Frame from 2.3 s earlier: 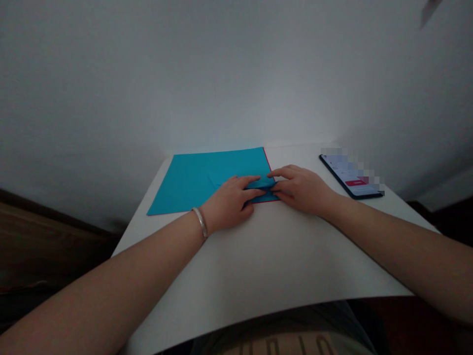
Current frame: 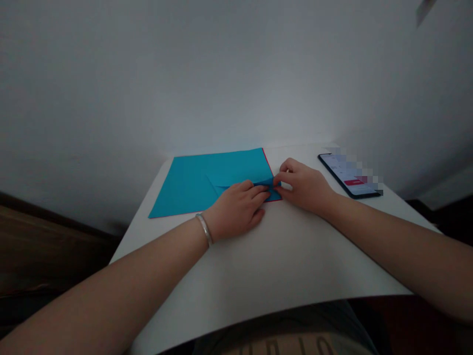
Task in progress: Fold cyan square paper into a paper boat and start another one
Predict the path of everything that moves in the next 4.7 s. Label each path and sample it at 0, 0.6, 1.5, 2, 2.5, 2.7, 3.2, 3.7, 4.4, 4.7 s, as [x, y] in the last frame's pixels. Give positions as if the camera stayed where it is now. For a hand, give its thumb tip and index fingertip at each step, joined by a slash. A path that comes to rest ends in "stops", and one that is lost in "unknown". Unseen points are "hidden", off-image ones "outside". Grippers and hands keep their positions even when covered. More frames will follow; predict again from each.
folded cyan paper: [259, 183] [258, 184] [259, 185] [259, 185] [259, 185] [259, 185] [259, 184] [267, 188] [264, 192] [259, 190]
left hand: [266, 210]/[270, 196] [265, 211]/[268, 197] [264, 211]/[270, 196] [265, 209]/[270, 197] [264, 210]/[267, 198] [265, 210]/[267, 198] [266, 211]/[269, 198] [265, 209]/[266, 201] [265, 204]/[266, 188] [256, 196]/[255, 180]
right hand: [279, 186]/[275, 184] [278, 193]/[279, 194] [284, 194]/[289, 198] [287, 191]/[288, 198] [290, 191]/[284, 194] [284, 198]/[277, 198] [292, 182]/[284, 188] [276, 187]/[277, 183] [271, 194]/[277, 188] [271, 195]/[275, 187]

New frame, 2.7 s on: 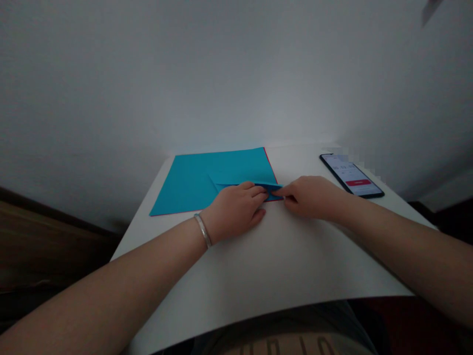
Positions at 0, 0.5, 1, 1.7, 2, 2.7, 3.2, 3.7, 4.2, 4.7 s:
left hand: [266, 210]/[268, 198] [267, 211]/[270, 197] [265, 209]/[267, 201] [266, 204]/[267, 187] [257, 196]/[255, 179] [251, 179]/[257, 175] [264, 194]/[266, 194] [262, 202]/[265, 192] [257, 196]/[266, 194] [256, 200]/[260, 200]
right hand: [285, 197]/[277, 198] [294, 181]/[285, 187] [277, 187]/[278, 183] [272, 193]/[277, 188] [271, 194]/[276, 187] [276, 189]/[275, 181] [278, 187]/[272, 181] [277, 191]/[271, 185] [279, 195]/[273, 198] [269, 216]/[265, 211]

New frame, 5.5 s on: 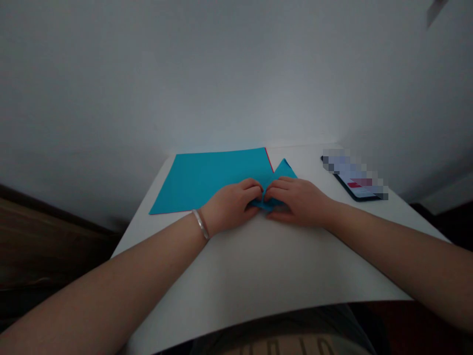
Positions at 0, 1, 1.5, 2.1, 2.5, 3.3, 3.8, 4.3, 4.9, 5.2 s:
folded cyan paper: [269, 184] [266, 193] [265, 193] [265, 188] [269, 192] [268, 192] [277, 189] [280, 189] [279, 187] [274, 174]
left hand: [256, 206]/[261, 203] [260, 205]/[254, 205] [254, 201]/[258, 203] [251, 208]/[252, 210] [254, 206]/[251, 211] [258, 206]/[250, 210] [261, 204]/[251, 206] [263, 203]/[259, 194] [262, 202]/[265, 187] [262, 187]/[264, 170]
right hand: [270, 215]/[267, 203] [272, 202]/[273, 203] [272, 201]/[270, 200] [276, 199]/[268, 205] [285, 201]/[279, 209] [279, 208]/[269, 208] [303, 156]/[297, 152] [294, 166]/[287, 165] [288, 170]/[282, 166] [284, 165]/[286, 146]

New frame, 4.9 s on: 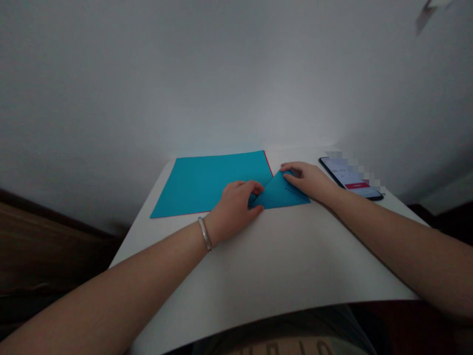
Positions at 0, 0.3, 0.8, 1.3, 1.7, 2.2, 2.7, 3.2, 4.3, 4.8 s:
folded cyan paper: [277, 192] [272, 181] [279, 171] [267, 165] [262, 171] [259, 175] [267, 177] [267, 181] [267, 195] [267, 190]
left hand: [261, 207]/[263, 192] [260, 193]/[262, 177] [265, 204]/[272, 193] [277, 203]/[271, 172] [264, 183]/[258, 171] [268, 188]/[251, 159] [276, 197]/[254, 158] [258, 196]/[260, 159] [246, 193]/[252, 187] [250, 190]/[255, 180]
right hand: [285, 175]/[280, 171] [281, 172]/[283, 153] [274, 174]/[278, 146] unknown

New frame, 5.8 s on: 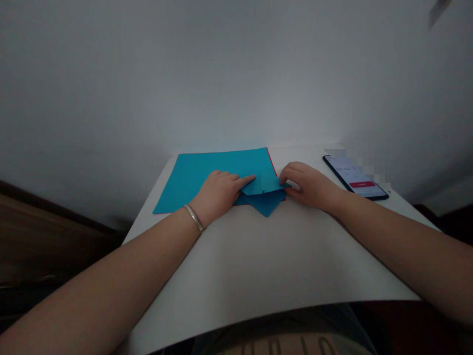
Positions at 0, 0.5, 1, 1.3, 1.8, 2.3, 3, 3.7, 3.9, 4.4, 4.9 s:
left hand: [240, 189]/[254, 178] [237, 191]/[253, 177] [239, 192]/[256, 181] [239, 191]/[256, 180] [238, 190]/[255, 179] [240, 193]/[255, 183] [256, 198]/[259, 180] [260, 199]/[261, 180] stops
right hand: [286, 189]/[279, 187] [291, 190]/[284, 191] [287, 188]/[277, 190] [283, 193]/[279, 192] [285, 194]/[277, 197] [287, 192]/[280, 197] [281, 189]/[275, 195] [280, 189]/[266, 182] [278, 191]/[264, 183] [283, 190]/[269, 190] [280, 193]/[270, 187]

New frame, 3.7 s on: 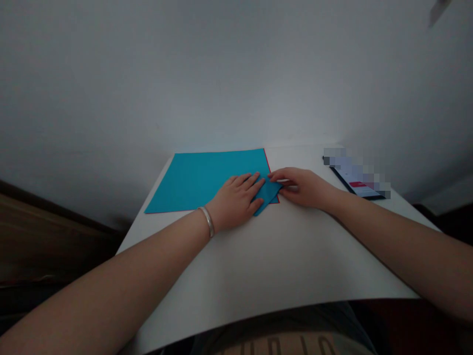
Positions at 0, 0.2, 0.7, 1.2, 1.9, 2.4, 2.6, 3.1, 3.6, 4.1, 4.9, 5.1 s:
right hand: [283, 189]/[269, 183] [281, 192]/[268, 184] [287, 191]/[272, 191] [283, 194]/[273, 188] [272, 193]/[263, 181] [272, 190]/[262, 178] [273, 189]/[264, 177] [277, 202]/[266, 184] [279, 191]/[267, 185] [277, 187]/[264, 175] [273, 186]/[264, 168] [273, 184]/[265, 166]

